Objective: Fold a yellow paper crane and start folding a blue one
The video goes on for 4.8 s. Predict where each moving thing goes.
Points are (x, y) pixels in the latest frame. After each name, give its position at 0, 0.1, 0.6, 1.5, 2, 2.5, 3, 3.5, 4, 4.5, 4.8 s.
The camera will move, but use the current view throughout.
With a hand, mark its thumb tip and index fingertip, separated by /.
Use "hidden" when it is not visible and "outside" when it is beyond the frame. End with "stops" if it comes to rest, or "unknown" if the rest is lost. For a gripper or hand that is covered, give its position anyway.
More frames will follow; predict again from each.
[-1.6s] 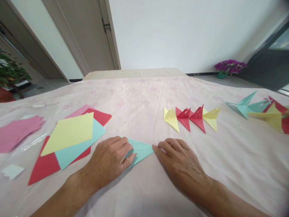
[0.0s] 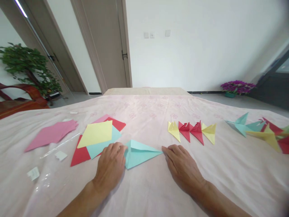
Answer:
light blue origami paper: (137, 154) (137, 153) (146, 164) (150, 166) (154, 163) (153, 165) (149, 165) (148, 165) (147, 165) (147, 166) (155, 167)
left hand: (122, 154)/(127, 149) (128, 159)/(129, 155) (143, 180)/(147, 183) (138, 161)/(142, 150) (142, 161)/(147, 153) (145, 160)/(148, 152) (141, 154)/(143, 144) (139, 151)/(142, 143) (138, 149)/(141, 143) (139, 151)/(144, 143) (140, 151)/(144, 143)
right hand: (169, 156)/(162, 150) (166, 155)/(161, 151) (155, 149)/(155, 151) (164, 151)/(158, 144) (167, 154)/(159, 141) (162, 151)/(156, 147) (161, 160)/(149, 146) (159, 167)/(148, 153) (157, 167)/(147, 154) (162, 165)/(148, 153) (173, 160)/(158, 151)

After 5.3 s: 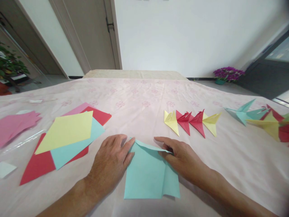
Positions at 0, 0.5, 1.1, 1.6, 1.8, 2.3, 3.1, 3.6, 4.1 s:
light blue origami paper: (149, 171) (148, 173) (147, 171) (148, 172) (146, 161) (144, 169) (143, 172) (148, 168) (153, 176)
left hand: (131, 151)/(134, 139) (134, 154)/(134, 141) (135, 154)/(134, 140) (132, 146)/(132, 146) (128, 141)/(128, 143) (126, 147)/(128, 151) (119, 155)/(126, 151) (124, 147)/(126, 145) (130, 155)/(134, 155)
right hand: (165, 151)/(155, 139) (160, 156)/(151, 141) (158, 157)/(149, 144) (157, 160)/(150, 148) (162, 158)/(153, 137) (170, 160)/(153, 153) (174, 170)/(167, 172) (166, 166)/(163, 164) (163, 153)/(158, 140)

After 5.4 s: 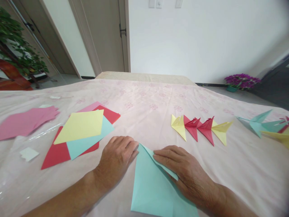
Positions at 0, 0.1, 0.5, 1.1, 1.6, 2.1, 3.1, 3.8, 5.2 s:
left hand: (135, 151)/(137, 148) (135, 150)/(137, 147) (136, 150)/(141, 146) (139, 151)/(141, 146) (139, 153)/(142, 146) (139, 151)/(142, 146) (138, 150)/(142, 146) (136, 150)/(139, 149) (137, 151)/(143, 143)
right hand: (169, 170)/(152, 158) (170, 170)/(151, 159) (166, 168)/(153, 158) (175, 165)/(159, 162) (170, 168)/(161, 164) (175, 170)/(164, 170) (179, 182)/(178, 189) (163, 164)/(150, 152) (161, 159)/(147, 143)

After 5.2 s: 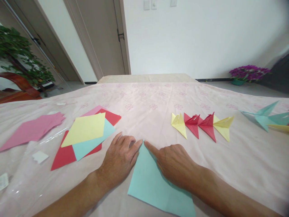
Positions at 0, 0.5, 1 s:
left hand: (137, 150)/(143, 142) (137, 149)/(143, 140) (144, 152)/(150, 139)

